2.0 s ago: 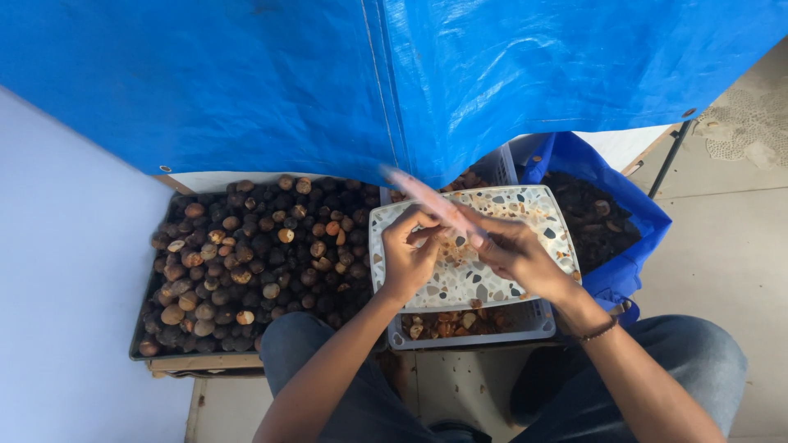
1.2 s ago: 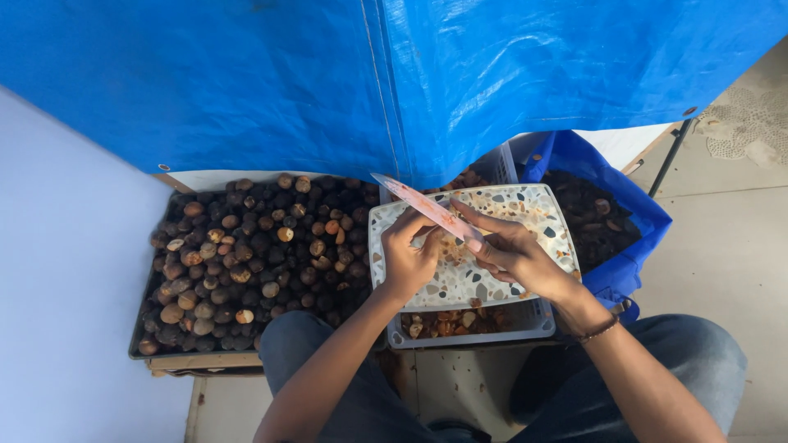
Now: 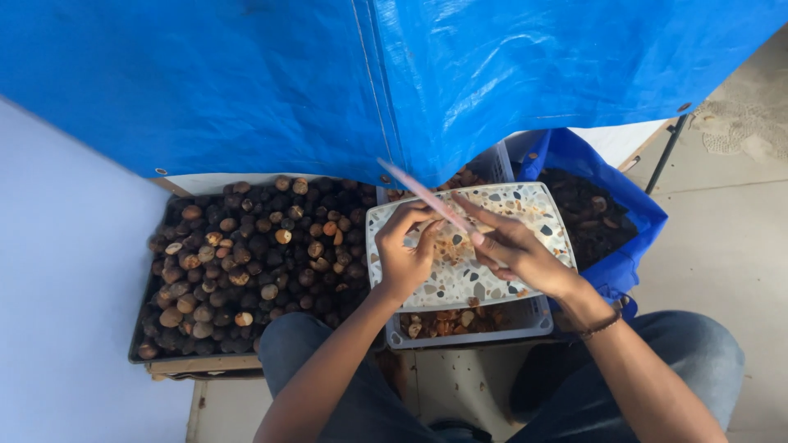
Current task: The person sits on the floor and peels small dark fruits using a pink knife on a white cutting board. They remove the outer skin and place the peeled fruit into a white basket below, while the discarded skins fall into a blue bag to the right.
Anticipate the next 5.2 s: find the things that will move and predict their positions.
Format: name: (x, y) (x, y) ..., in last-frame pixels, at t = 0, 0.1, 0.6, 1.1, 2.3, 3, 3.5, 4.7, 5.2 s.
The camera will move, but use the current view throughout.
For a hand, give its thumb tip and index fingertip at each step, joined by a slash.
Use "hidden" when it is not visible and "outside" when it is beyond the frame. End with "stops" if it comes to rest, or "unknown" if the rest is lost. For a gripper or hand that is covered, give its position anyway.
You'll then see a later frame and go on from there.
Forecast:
pink knife: (451, 217) (449, 221) (447, 224) (446, 225) (451, 211) (448, 221) (445, 226) (447, 239) (451, 234)
left hand: (439, 215)/(438, 218) (442, 218)/(439, 221) (436, 218)/(436, 219) (437, 220)/(436, 217) (440, 222)/(442, 220) (445, 223)/(438, 200) (434, 216)/(431, 204) (429, 212)/(429, 215) (441, 223)/(442, 221)
right hand: (474, 234)/(456, 202) (472, 240)/(453, 208) (469, 241)/(452, 208) (453, 241)/(444, 210) (465, 228)/(451, 208) (458, 235)/(444, 202) (465, 242)/(451, 203) (467, 258)/(449, 213) (480, 255)/(459, 219)

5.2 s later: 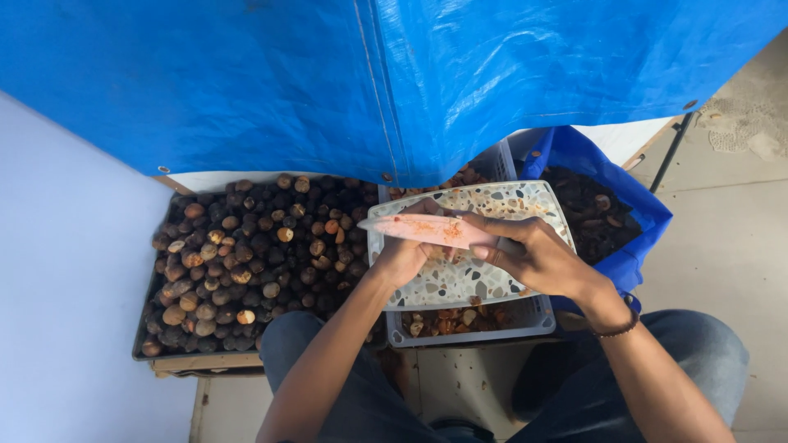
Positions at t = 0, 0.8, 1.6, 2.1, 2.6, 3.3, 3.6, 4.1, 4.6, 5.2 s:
pink knife: (452, 233) (452, 246) (496, 202) (487, 241) (466, 244) (456, 243) (453, 242) (452, 243) (466, 239) (528, 211)
small partly peeled brown fruit: (446, 218) (448, 225) (437, 233) (436, 239) (443, 245) (442, 245) (441, 246) (438, 252) (444, 240) (473, 222)
left hand: (442, 221)/(443, 219) (440, 215)/(438, 221) (441, 225)/(444, 228) (449, 252)/(447, 243) (451, 250)/(447, 247) (445, 245)/(449, 245) (446, 249)/(448, 253) (446, 252)/(451, 255) (447, 249)/(446, 234) (464, 247)/(475, 212)
right hand: (481, 254)/(460, 217) (465, 261)/(440, 212) (510, 233)/(501, 211) (500, 256)/(482, 224) (478, 263)/(462, 230) (465, 270)/(450, 225) (464, 274)/(450, 225) (456, 270)/(444, 232) (475, 246)/(463, 217) (539, 224)/(529, 194)

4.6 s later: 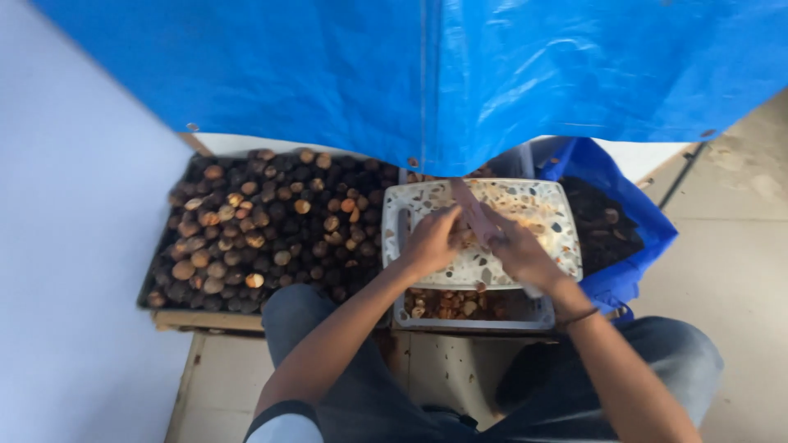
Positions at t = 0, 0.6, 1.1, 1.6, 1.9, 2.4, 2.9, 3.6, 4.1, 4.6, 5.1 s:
pink knife: (484, 229) (550, 206) (548, 209) (501, 221) (462, 223) (448, 219) (494, 192) (507, 216) (496, 216) (493, 214) (498, 218)
small partly peeled brown fruit: (463, 226) (490, 215) hidden hidden hidden hidden hidden hidden hidden hidden hidden
small dark round fruit: hidden hidden hidden hidden hidden hidden (406, 210) (485, 227) stops
left hand: (465, 236)/(465, 222) (479, 237)/(493, 206) (484, 167)/(487, 164) (370, 178)/(376, 180) (276, 204)/(283, 209) (326, 265)/(306, 245) (411, 218)/(405, 212) (491, 237)/(485, 217) (493, 239)/(482, 224) (494, 243)/(487, 228) (494, 236)/(488, 215)
right hand: (492, 236)/(483, 208) (560, 219)/(552, 192) (550, 229)/(547, 194) (526, 250)/(496, 208) (483, 246)/(461, 208) (476, 245)/(452, 206) (505, 218)/(496, 191) (522, 246)/(515, 207) (513, 247)/(501, 207) stops

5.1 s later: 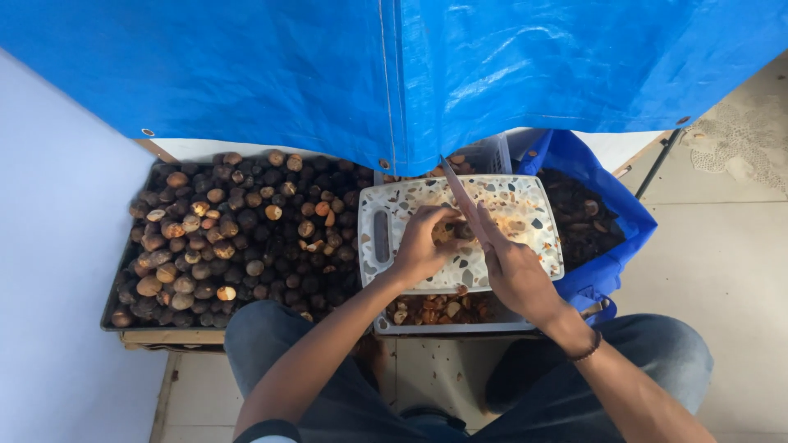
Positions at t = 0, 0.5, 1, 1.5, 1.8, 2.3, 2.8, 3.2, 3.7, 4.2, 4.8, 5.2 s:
small dark round fruit: (462, 230) (462, 230) (461, 227) (456, 226) (457, 228) (457, 229) (457, 229) (457, 229) hidden hidden hidden (443, 212)
left hand: (471, 239)/(464, 217) (466, 238)/(459, 222) (463, 232)/(459, 227) (465, 234)/(456, 231) (460, 233)/(456, 230) (485, 164)/(447, 171) (470, 171)/(447, 171) (464, 169)/(443, 169) (466, 164)/(449, 162) (464, 168)/(449, 169) (470, 194)/(452, 182) (449, 208)/(439, 214)
right hand: (493, 251)/(479, 211) (490, 253)/(476, 212) (486, 257)/(473, 210) (483, 247)/(462, 200) (475, 253)/(462, 206) (479, 254)/(462, 211) (476, 250)/(465, 206) (471, 242)/(461, 201) (463, 250)/(461, 204) (461, 253)/(463, 206) (460, 244)/(463, 194) (473, 247)/(477, 197)

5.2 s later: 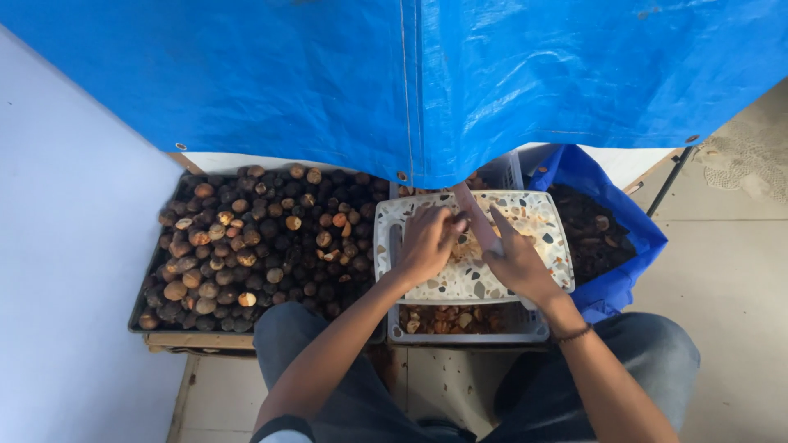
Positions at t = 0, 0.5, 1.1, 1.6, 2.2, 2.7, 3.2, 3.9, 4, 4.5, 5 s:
pink knife: (486, 235) (514, 238) (509, 251) (494, 248) (493, 246) (500, 256) (489, 246) (473, 243) stops
small dark round fruit: (458, 223) (454, 226) (459, 240) (461, 243) (461, 248) (461, 244) (465, 249) (462, 249) stops
left hand: (464, 219)/(454, 225) (445, 212)/(452, 227) (462, 248)/(457, 237) (469, 255)/(463, 231) (451, 255)/(461, 249) (465, 252)/(464, 242) (471, 256)/(460, 246) (463, 256)/(462, 247) (463, 258)/(461, 249) (451, 214)/(439, 210) (477, 208)/(435, 184)
right hand: (487, 257)/(490, 209) (515, 258)/(523, 237) (515, 270)/(515, 260) (505, 267)/(495, 249) (507, 268)/(498, 252) (503, 270)/(502, 252) (501, 271)/(493, 248) (488, 279)/(475, 235) (487, 280)/(475, 236) (482, 282)/(468, 235) (477, 282)/(469, 236)

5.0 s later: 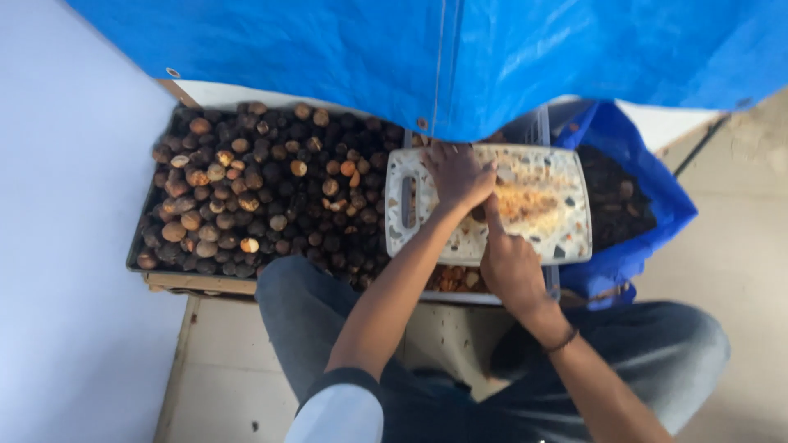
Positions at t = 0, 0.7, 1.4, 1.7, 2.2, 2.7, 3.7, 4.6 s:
pink knife: (490, 206) (487, 206) (529, 203) (577, 197) (585, 202) (599, 201) (609, 194) (596, 190)
white speckled cutting board: (488, 203) (488, 203) (488, 203) (488, 203) (488, 203) (492, 204) (493, 175) (496, 171)
small dark round fruit: (480, 213) (480, 213) (480, 213) (513, 186) hidden hidden hidden hidden
left hand: (500, 166)/(456, 136) (498, 164)/(457, 140) (492, 146)/(468, 127) (518, 180)/(515, 170) (537, 245)/(538, 216) (495, 289)/(502, 284) (511, 258)/(512, 241) (492, 263)/(495, 250)
right hand: (496, 245)/(493, 196) (495, 244)/(490, 198) (547, 224)/(543, 190) (585, 216)/(584, 182) (593, 215)/(591, 175) (607, 219)/(608, 176) (612, 218)/(618, 175) (597, 214)/(601, 174)

